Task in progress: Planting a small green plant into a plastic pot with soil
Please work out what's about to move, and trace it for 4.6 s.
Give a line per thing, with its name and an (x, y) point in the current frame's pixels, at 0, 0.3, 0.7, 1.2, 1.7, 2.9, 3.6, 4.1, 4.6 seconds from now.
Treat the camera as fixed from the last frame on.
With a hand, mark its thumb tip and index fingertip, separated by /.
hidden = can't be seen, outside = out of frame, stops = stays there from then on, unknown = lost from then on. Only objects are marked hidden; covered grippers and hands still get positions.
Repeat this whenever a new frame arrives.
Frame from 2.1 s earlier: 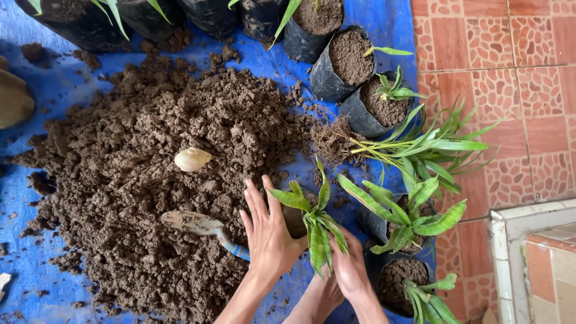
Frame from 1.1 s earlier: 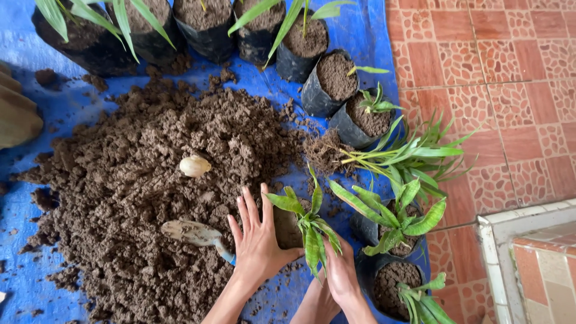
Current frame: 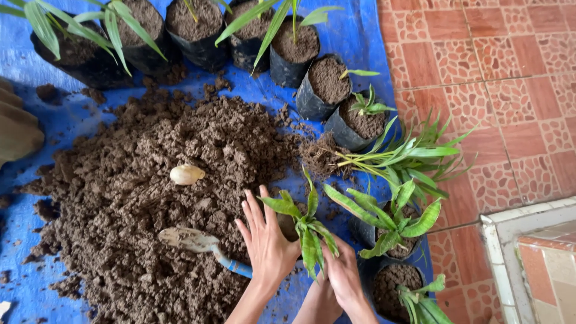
left hand: (309, 233)/(261, 189) (304, 240)/(253, 190) (258, 226)/(250, 216) (246, 233)/(248, 217) (250, 230)/(246, 219) (254, 200)/(281, 195) (251, 198)/(276, 193) (253, 203)/(271, 197) (249, 202)/(267, 196)
right hand: (320, 246)/(313, 232) (330, 245)/(318, 252) (316, 260)/(324, 232) (320, 208)/(332, 185) (314, 222)/(320, 210) (320, 214)/(318, 198) (319, 238)/(323, 223) (323, 235)/(319, 220) (326, 226)/(328, 219)

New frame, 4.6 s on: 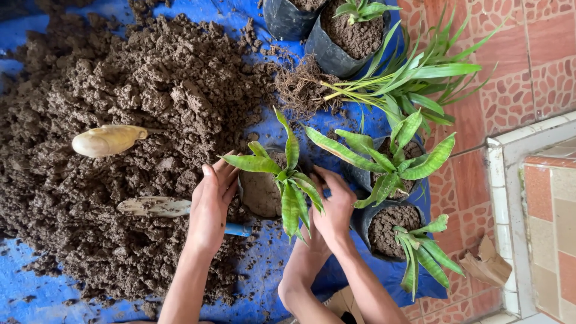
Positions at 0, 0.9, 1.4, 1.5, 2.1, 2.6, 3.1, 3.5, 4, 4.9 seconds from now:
left hand: (205, 166)/(233, 152) (207, 170)/(234, 158) (212, 169)/(236, 157) (213, 168)/(237, 157) (213, 168)/(238, 156) (217, 169)/(241, 159) (218, 170)/(240, 162) (220, 176)/(237, 164) (222, 175)/(239, 162) (228, 179)/(239, 160)
right hand: (310, 178)/(312, 169) (307, 201)/(315, 185) (296, 193)/(306, 173) (300, 191)/(310, 171) (298, 185)/(298, 168) (291, 179)/(288, 168) (301, 185)/(297, 172) (298, 194)/(297, 174) (293, 185)/(295, 172) (293, 180)/(297, 169)

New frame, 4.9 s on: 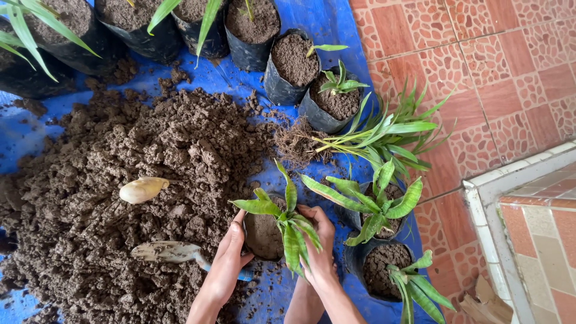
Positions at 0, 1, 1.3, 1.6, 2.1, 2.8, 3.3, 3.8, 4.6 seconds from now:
black plastic pot with green plant: (272, 229) (271, 227) (272, 229) (275, 231) (273, 234) (272, 232) (270, 229) (268, 231) (275, 240)
left hand: (236, 222)/(245, 207) (235, 220)/(246, 206) (257, 227)/(267, 206) (273, 214)/(280, 209) (284, 218)/(297, 209) (289, 211)/(301, 204) (288, 211)/(298, 204) (286, 215)/(295, 207) (240, 193)/(275, 196)
right hand: (292, 223)/(295, 213) (292, 222)/(296, 208) (290, 221)/(294, 201) (293, 226)/(296, 204) (292, 229)/(296, 210) (294, 212)/(297, 201) (292, 225)/(296, 208) (288, 224)/(291, 207) (291, 227)/(292, 213)

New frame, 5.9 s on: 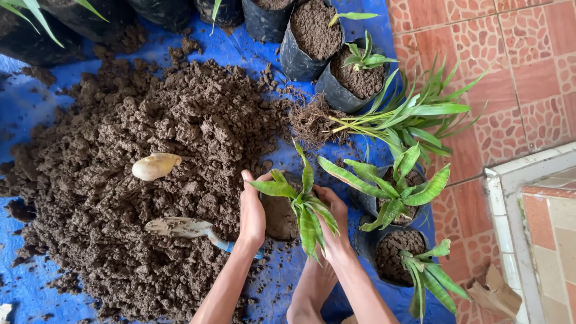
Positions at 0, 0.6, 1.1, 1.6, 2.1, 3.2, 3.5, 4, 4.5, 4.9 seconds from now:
left hand: (248, 166)/(277, 165) (274, 199)/(272, 171) (279, 205)/(274, 172) (276, 193)/(273, 174) (278, 194)/(275, 175) (282, 191)/(286, 168) (273, 206)/(266, 182) (275, 196)/(270, 177) (270, 206)/(260, 182) (282, 229)/(257, 183)
right hand: (303, 199)/(304, 185) (299, 210)/(304, 179) (275, 220)/(300, 180) (270, 210)/(300, 178) (277, 215)/(305, 185) (280, 220)/(308, 183) (276, 216)/(307, 184) (274, 212)/(305, 182) (273, 219)/(309, 179) (312, 231)/(328, 189)

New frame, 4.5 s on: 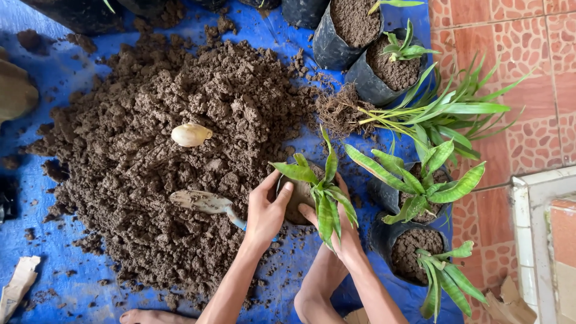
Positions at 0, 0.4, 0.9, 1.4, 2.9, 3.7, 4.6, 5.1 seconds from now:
left hand: (294, 186)/(284, 163) (302, 211)/(281, 165) (320, 215)/(285, 155) (309, 192)/(297, 161) (316, 171)/(319, 160) (314, 166)/(319, 160) (315, 164)/(317, 156) (314, 163)/(317, 155)
right hand: (294, 200)/(332, 165) (331, 217)/(350, 177) (345, 206)/(350, 189) (326, 194)/(332, 172) (332, 193)/(336, 175) (323, 185)/(327, 172) (327, 200)/(338, 178) (323, 207)/(336, 180)

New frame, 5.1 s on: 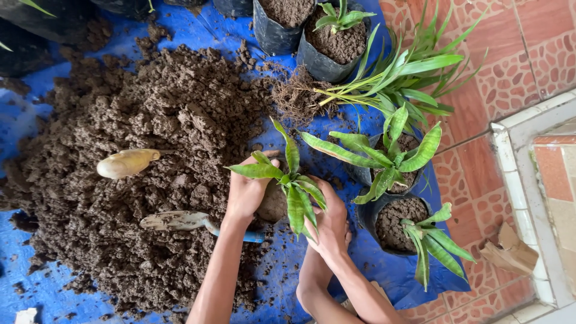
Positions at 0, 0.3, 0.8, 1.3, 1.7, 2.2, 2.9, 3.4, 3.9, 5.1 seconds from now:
left hand: (277, 164)/(280, 155) (277, 164)/(280, 154) (278, 162)/(282, 171) (262, 159)/(268, 152) (227, 179)/(249, 154) (232, 166)/(257, 148) (262, 199)/(252, 163) (278, 211)/(257, 154) (286, 221)/(251, 149) (271, 178)/(266, 159)
right hand: (295, 208)/(303, 177) (303, 203)/(303, 180) (293, 193)/(297, 185) (301, 175)/(305, 173) (297, 168)/(302, 166) (295, 174)/(295, 163) (304, 201)/(299, 181) (304, 202)/(304, 177) (300, 200)/(304, 166) (268, 193)/(300, 161)

